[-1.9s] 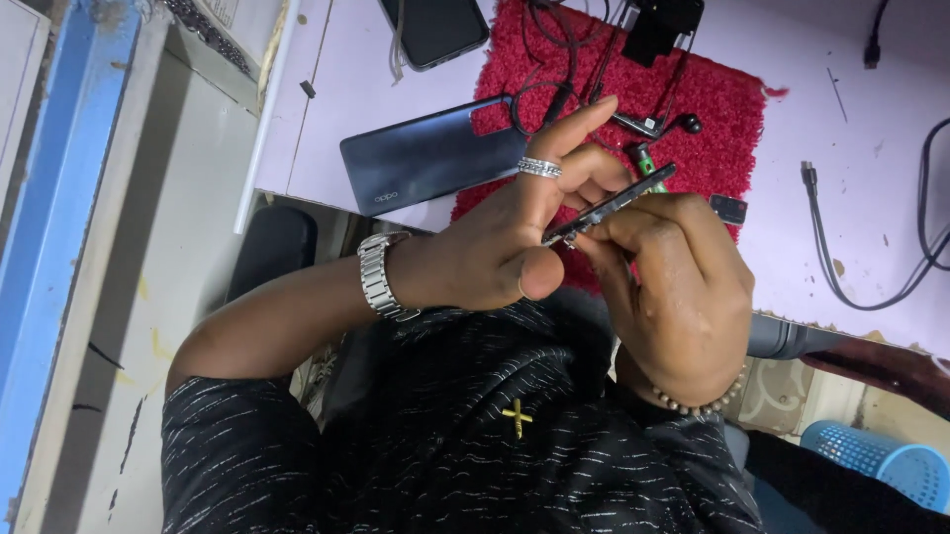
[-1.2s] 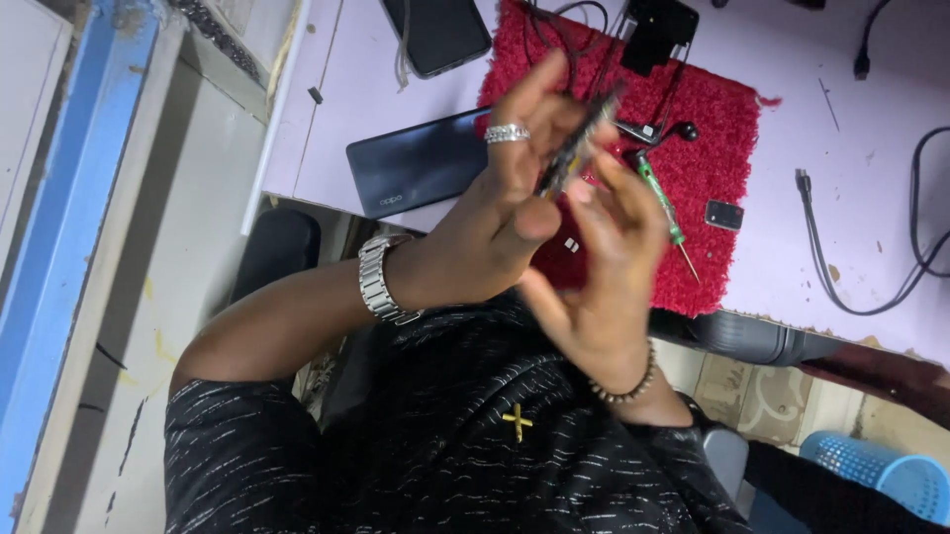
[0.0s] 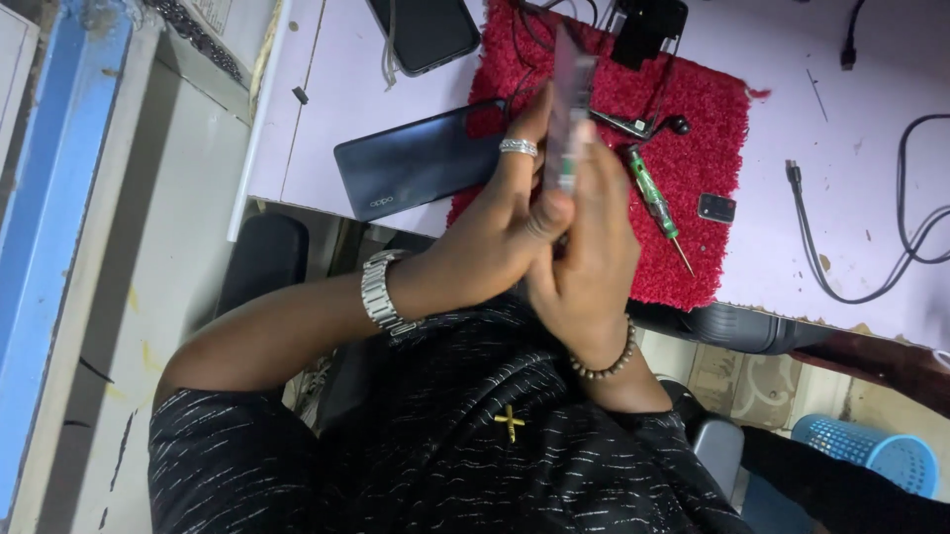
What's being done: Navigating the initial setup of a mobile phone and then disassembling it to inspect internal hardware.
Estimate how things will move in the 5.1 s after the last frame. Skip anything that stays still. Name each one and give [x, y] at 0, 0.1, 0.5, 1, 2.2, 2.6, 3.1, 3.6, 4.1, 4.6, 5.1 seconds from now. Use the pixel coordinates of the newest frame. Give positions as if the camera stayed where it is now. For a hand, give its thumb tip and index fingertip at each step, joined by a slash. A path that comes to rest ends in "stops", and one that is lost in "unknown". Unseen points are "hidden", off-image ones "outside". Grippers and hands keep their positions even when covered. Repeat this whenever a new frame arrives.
smartphone with exposed battery and circuit board: [567, 111] [547, 96] [520, 130] [523, 128] [533, 145] [513, 128] [506, 129] [506, 126] [512, 131] stops
left hand: [560, 203]/[564, 87] [540, 170]/[565, 90] [542, 141]/[549, 121] [542, 154]/[542, 130] [545, 174]/[573, 156] [525, 150]/[537, 124] [526, 148]/[534, 115] [526, 145]/[536, 110] [531, 149]/[540, 109] [531, 144]/[545, 109] [532, 141]/[550, 110]
right hand: [543, 213]/[584, 140] [505, 217]/[549, 133] [560, 140]/[561, 132] [523, 112]/[527, 83] [509, 287]/[495, 241] [516, 226]/[516, 147] [514, 209]/[520, 80] [510, 191]/[524, 80] [513, 199]/[522, 86] [509, 203]/[500, 109] [501, 200]/[498, 106]

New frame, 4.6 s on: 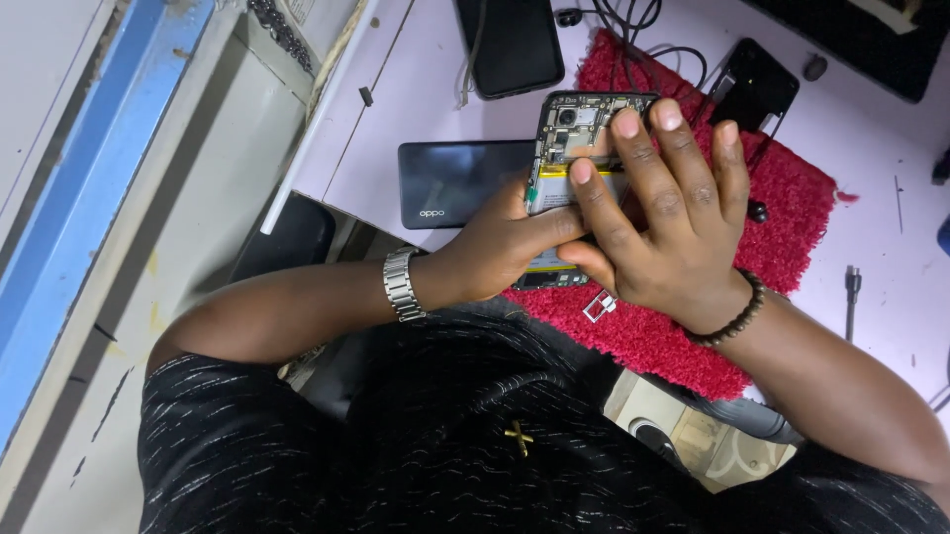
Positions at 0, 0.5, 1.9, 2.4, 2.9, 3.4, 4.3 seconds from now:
smartphone with exposed battery and circuit board: [579, 190] [579, 192] [589, 210] [563, 206] [612, 232] [613, 238] [612, 241]
left hand: [599, 207]/[621, 171] [601, 207]/[627, 176] [577, 210]/[644, 148] [589, 153]/[641, 145] [627, 262]/[642, 270] [625, 263]/[655, 230] [623, 264]/[658, 212]
right hand: [562, 264]/[576, 164] [554, 260]/[574, 161] [619, 257]/[802, 212] [646, 191]/[749, 188] [657, 213]/[655, 142] [622, 215]/[662, 177] [611, 218]/[660, 186]

